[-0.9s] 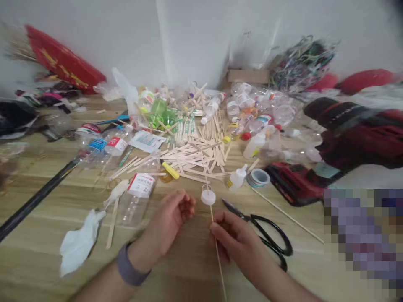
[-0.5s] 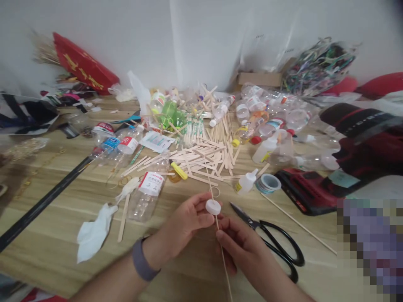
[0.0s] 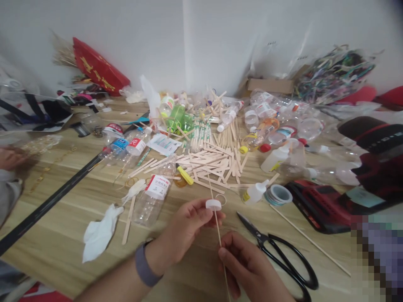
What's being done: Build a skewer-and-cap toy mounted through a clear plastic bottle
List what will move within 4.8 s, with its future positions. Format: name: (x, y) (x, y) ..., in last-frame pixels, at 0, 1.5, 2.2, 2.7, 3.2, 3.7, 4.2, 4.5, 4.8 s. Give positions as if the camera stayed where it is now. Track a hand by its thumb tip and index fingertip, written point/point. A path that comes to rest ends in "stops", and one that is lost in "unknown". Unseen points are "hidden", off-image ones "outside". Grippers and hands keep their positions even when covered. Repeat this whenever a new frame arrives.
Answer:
wooden skewer with white bottle cap: (219, 232) (212, 234) (235, 229) stops
small glue bottle with yellow label: (254, 193) (254, 193) (254, 193) (254, 193) (263, 178) (262, 170) stops
left hand: (216, 209)/(219, 207) (205, 174)/(210, 185) (230, 183)/(232, 182) (228, 205)/(229, 203) (217, 204)/(222, 206) (219, 209)/(223, 213) (220, 209)/(224, 213) (221, 211)/(225, 215) (223, 213)/(228, 206)
right hand: (214, 245)/(221, 259) (205, 257)/(215, 268) (228, 224)/(230, 233) (273, 214)/(266, 212) (257, 179)/(265, 186) (266, 171)/(272, 164) (247, 198)/(248, 201) (249, 195)/(250, 198) (263, 198)/(260, 202)

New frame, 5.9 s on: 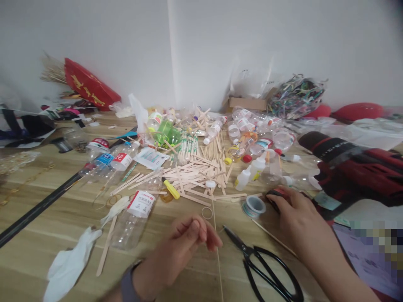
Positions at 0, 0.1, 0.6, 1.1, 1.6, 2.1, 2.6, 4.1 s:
clear plastic bottle with red and white label: (135, 217) (135, 217) (135, 217) (135, 217) (135, 217) (135, 217) (135, 217) (160, 204)
blue-grey tape roll: (254, 206) (254, 206) (254, 198) (260, 207) (249, 200) (263, 210) (257, 202) (257, 202)
left hand: (199, 221)/(203, 243) (192, 213)/(195, 234) (186, 207)/(186, 224) (179, 209)/(175, 222) (173, 211)/(164, 224) (169, 212)/(154, 234) (149, 220)/(138, 246) (162, 186)/(156, 171)
right hand: (278, 209)/(266, 198) (266, 208)/(261, 199) (257, 209)/(261, 201) (261, 211)/(259, 205) (255, 210)/(255, 199) (258, 206)/(263, 203) (269, 206)/(265, 195) (248, 237)/(240, 238)

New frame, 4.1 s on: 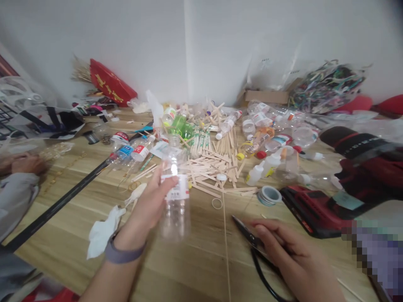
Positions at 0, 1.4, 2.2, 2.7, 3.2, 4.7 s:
clear plastic bottle with red and white label: (175, 190) (226, 275) (225, 276) (226, 276) (225, 274) (224, 268)
left hand: (177, 174)/(171, 162) (242, 252)/(240, 237) (243, 250)/(240, 235) (241, 249)/(240, 235) (241, 247)/(239, 233) (241, 251)/(230, 223)
right hand: (256, 225)/(248, 226) (303, 256)/(287, 250) (296, 252)/(283, 251) (291, 252)/(280, 250) (265, 254)/(257, 253) (247, 249)/(251, 264)

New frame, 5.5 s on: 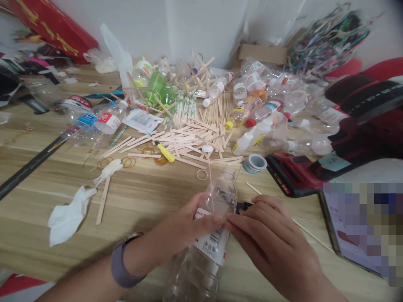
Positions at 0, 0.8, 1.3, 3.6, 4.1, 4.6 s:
right hand: (232, 219)/(229, 224) (230, 228)/(231, 208) (234, 214)/(234, 218) (233, 225)/(222, 209) (236, 227)/(223, 212) (239, 223)/(224, 203)

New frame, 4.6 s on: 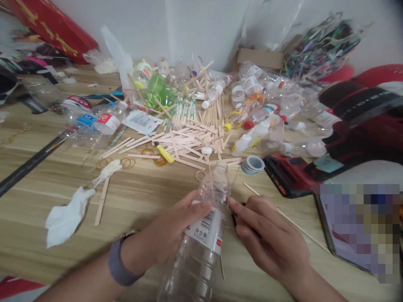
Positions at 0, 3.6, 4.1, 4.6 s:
left hand: (216, 201)/(224, 197) (216, 201)/(221, 190) (219, 205)/(219, 193) (216, 200)/(219, 190)
right hand: (238, 223)/(224, 203) (236, 229)/(221, 205) (227, 232)/(221, 199) (236, 230)/(221, 204)

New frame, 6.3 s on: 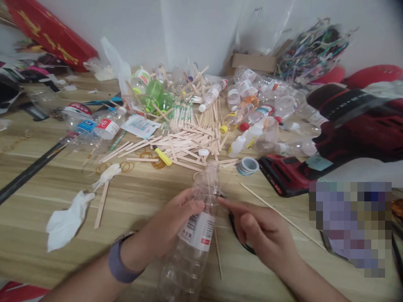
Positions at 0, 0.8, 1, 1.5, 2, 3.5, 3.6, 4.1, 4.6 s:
clear plastic bottle with red and white label: hidden (193, 236) (192, 237) (193, 248) (204, 243) (207, 264) (206, 264) (198, 272) (203, 273)
right hand: (239, 217)/(215, 202) (240, 223)/(209, 213) (259, 195)/(231, 194) (251, 198)/(238, 195) (254, 233)/(256, 238) (260, 253)/(247, 253) (264, 256)/(250, 262) (245, 256)/(256, 257) (263, 258)/(253, 269)

